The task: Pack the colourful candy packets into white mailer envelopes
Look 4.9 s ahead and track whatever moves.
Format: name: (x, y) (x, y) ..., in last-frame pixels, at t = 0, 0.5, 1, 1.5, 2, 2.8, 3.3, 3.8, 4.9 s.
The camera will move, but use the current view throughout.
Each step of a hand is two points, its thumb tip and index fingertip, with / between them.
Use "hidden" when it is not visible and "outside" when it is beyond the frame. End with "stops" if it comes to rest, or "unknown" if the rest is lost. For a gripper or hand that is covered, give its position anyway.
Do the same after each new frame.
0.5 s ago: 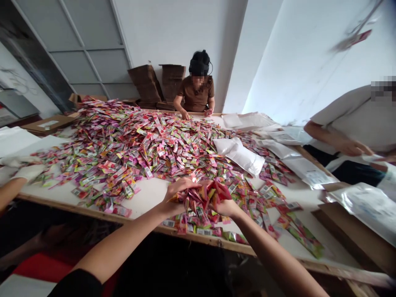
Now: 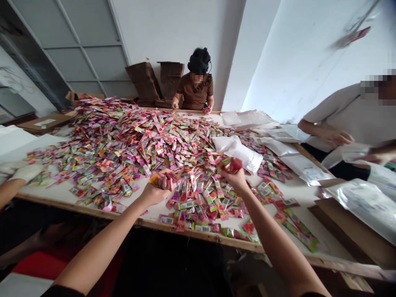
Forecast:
bunch of colourful candy packets: (229, 167) (172, 172) (212, 176) (207, 193) (193, 216) hidden hidden (189, 216) (207, 200)
white padded mailer envelope: hidden hidden hidden hidden hidden outside outside (167, 195) (178, 182)
left hand: (173, 184)/(175, 177) (184, 175)/(176, 181) (199, 184)/(201, 183) (209, 204)/(209, 190) (190, 229)/(190, 183) unknown
right hand: (221, 171)/(224, 169) (207, 181)/(209, 181) (221, 182)/(221, 177) (217, 209)/(210, 191) (187, 242)/(185, 232) unknown

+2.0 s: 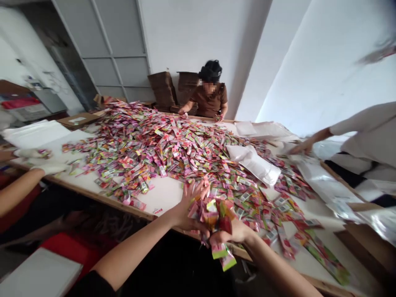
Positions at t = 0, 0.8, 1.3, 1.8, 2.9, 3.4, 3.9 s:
bunch of colourful candy packets: (213, 219) hidden hidden (206, 220) (220, 208) hidden hidden
white padded mailer envelope: hidden outside (19, 270) (183, 197) (194, 185) (196, 181) (221, 171)

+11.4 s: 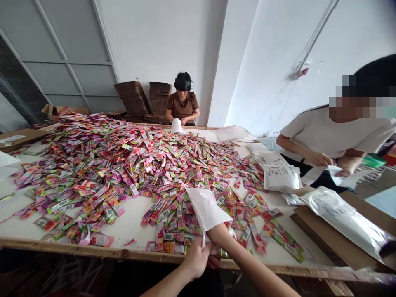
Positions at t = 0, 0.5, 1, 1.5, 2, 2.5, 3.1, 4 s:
white padded mailer envelope: (207, 210) (201, 208) (201, 209) (202, 219) (203, 234) (201, 229) (200, 240) (205, 232)
left hand: (215, 237)/(215, 245) (208, 234)/(207, 237) (204, 233)/(205, 235) (199, 239)/(200, 245) (190, 261)/(187, 276) (196, 274)/(195, 288) (200, 293)/(213, 291) (180, 233)/(180, 240)

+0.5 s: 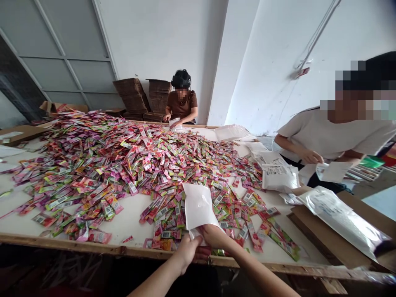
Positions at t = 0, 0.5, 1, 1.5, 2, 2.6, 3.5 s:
white padded mailer envelope: (199, 208) (199, 209) (200, 219) (200, 234) (199, 229) (198, 240) (203, 232)
left hand: (206, 234)/(204, 237) (201, 232)/(202, 235) (197, 239)/(198, 245) (187, 261)/(184, 275) (193, 274)/(192, 288) (196, 293)/(209, 290) (178, 233)/(177, 240)
right hand: (200, 229)/(196, 231) (201, 228)/(197, 232) (202, 256)/(201, 256) outside (196, 268)/(203, 258) (234, 283)/(219, 271) (213, 220)/(214, 230)

